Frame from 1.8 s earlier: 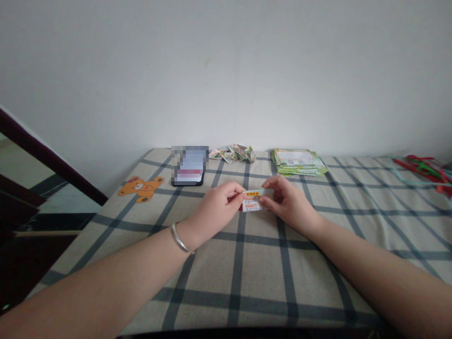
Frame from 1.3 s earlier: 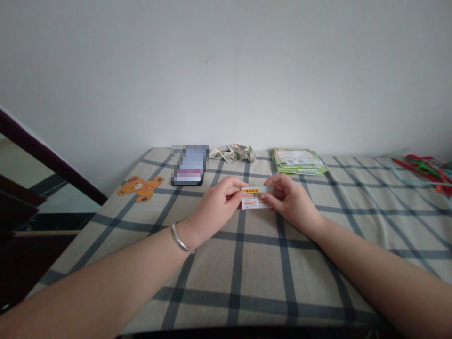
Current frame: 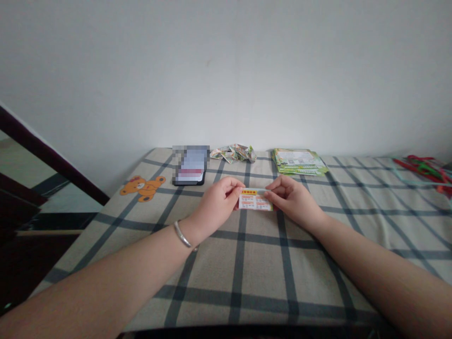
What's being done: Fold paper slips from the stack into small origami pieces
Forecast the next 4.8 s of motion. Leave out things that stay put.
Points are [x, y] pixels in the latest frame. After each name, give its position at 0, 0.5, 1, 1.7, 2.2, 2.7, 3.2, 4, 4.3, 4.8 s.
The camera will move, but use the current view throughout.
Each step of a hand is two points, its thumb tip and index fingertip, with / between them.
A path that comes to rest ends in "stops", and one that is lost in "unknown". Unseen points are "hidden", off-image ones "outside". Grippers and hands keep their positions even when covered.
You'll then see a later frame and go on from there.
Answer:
left hand: [242, 189]/[244, 190] [240, 193]/[243, 196] [242, 196]/[242, 198] [241, 204]/[239, 209] [240, 204]/[238, 207] [243, 209]/[241, 208] [240, 210]/[239, 210] [239, 225]/[239, 222] [243, 226]/[243, 224] [245, 217]/[247, 221]
right hand: [262, 193]/[268, 192] [262, 197]/[265, 199] [261, 200]/[262, 200] [258, 210]/[255, 211] [254, 218]/[244, 215] [255, 221]/[244, 217] [256, 219]/[243, 219] [263, 214]/[253, 214] [264, 218]/[253, 218] [267, 217]/[255, 219]

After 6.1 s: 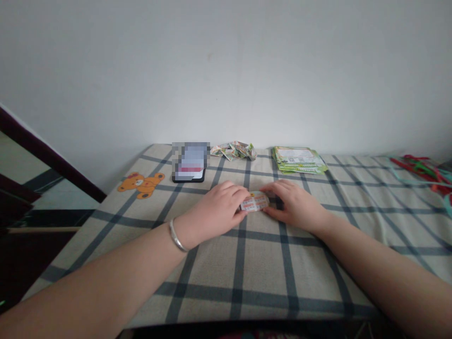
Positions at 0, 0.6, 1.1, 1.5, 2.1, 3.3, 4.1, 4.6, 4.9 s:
printed paper slip with yellow band: [254, 201] [255, 199] [255, 195] [259, 192] [257, 193] [255, 195] [253, 194] [253, 193] [252, 191]
left hand: [247, 211]/[251, 198] [247, 210]/[256, 188] [250, 202]/[257, 191] [249, 207]/[256, 203] [243, 206]/[250, 203] [248, 217]/[258, 214] [249, 220]/[261, 209] stops
right hand: [265, 208]/[262, 194] [260, 207]/[259, 191] [270, 197]/[270, 198] [273, 194]/[271, 199] [270, 205]/[261, 196] [268, 197]/[269, 203] [265, 196]/[263, 199] [266, 202]/[261, 200] [265, 200]/[259, 198]

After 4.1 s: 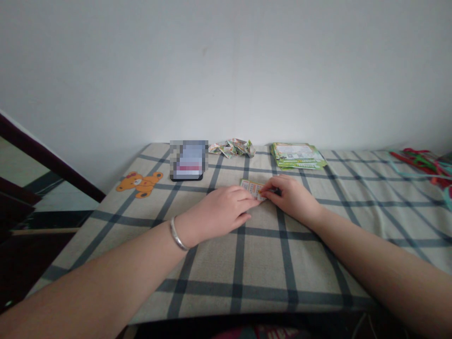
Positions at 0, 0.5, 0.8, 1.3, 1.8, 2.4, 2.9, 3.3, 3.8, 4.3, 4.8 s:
left hand: [249, 217]/[260, 206] [249, 217]/[258, 205] [250, 216]/[261, 203] [252, 217]/[261, 203] [253, 216]/[258, 204] [253, 217]/[257, 204] [254, 218]/[259, 203] [253, 220]/[260, 204] [251, 220]/[260, 204] [252, 221]/[257, 207] [250, 209]/[253, 197]
right hand: [264, 192]/[262, 195] [265, 198]/[260, 196] [264, 196]/[258, 195] [264, 197]/[258, 196] [265, 195]/[262, 195] [265, 201]/[255, 199] [269, 200]/[263, 201] [274, 194]/[272, 195] [279, 191]/[275, 193] [276, 189]/[271, 190] [271, 191]/[268, 188]

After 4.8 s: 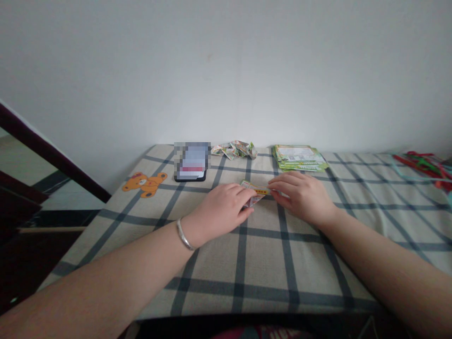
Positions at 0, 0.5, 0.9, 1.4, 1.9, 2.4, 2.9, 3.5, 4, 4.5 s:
left hand: [252, 210]/[255, 199] [251, 203]/[251, 203] [248, 194]/[249, 194] [248, 196]/[250, 166] [251, 199]/[258, 200] [247, 200]/[253, 198] [247, 204]/[254, 201] [242, 205]/[254, 201] [237, 205]/[252, 205] [240, 206]/[255, 207]
right hand: [272, 192]/[270, 189] [265, 201]/[263, 198] [268, 197]/[261, 195] [271, 187]/[274, 185] [268, 190]/[268, 189] [270, 191]/[266, 183] [277, 192]/[264, 190] [275, 199]/[262, 201] [274, 208]/[261, 208] [269, 202]/[262, 205]

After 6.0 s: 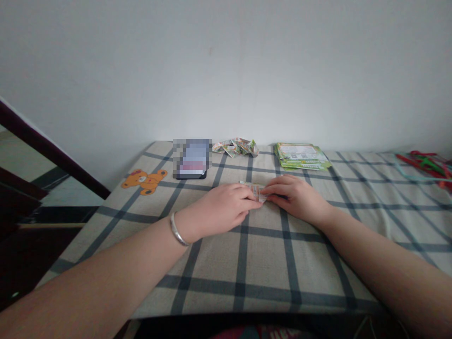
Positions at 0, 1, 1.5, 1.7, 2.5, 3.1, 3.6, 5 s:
left hand: [248, 210]/[264, 207] [249, 210]/[263, 203] [251, 210]/[262, 201] [253, 210]/[260, 202] [253, 211]/[254, 208] [253, 209]/[257, 208] [253, 210]/[259, 208] [250, 209]/[258, 202]
right hand: [269, 197]/[262, 196] [268, 196]/[264, 196] [266, 194]/[261, 194] [267, 195]/[261, 195] [268, 205]/[258, 204] [267, 201]/[264, 201] [274, 197]/[269, 196] [274, 192]/[270, 183]

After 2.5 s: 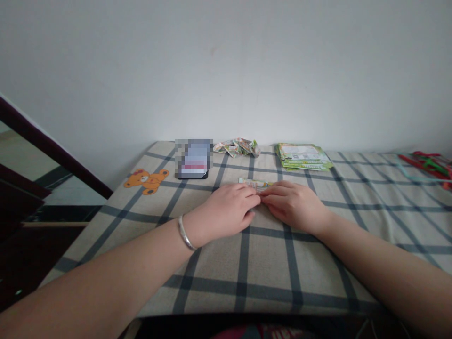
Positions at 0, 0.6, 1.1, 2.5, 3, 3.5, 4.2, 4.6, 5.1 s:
printed paper slip with yellow band: [257, 186] [259, 188] [259, 189] [260, 188] [261, 188] [259, 192] [259, 200] stops
left hand: [254, 211]/[256, 208] [255, 209]/[258, 208] [255, 211]/[261, 208] [252, 209]/[259, 202] [252, 208]/[260, 201] [252, 204]/[253, 201] [248, 201]/[256, 202] [247, 199]/[251, 202] [250, 204]/[255, 203]
right hand: [269, 205]/[260, 204] [269, 201]/[265, 202] [276, 197]/[270, 196] [275, 192]/[272, 183] [272, 197]/[262, 179] [274, 194]/[265, 185] [269, 200]/[264, 202] stops

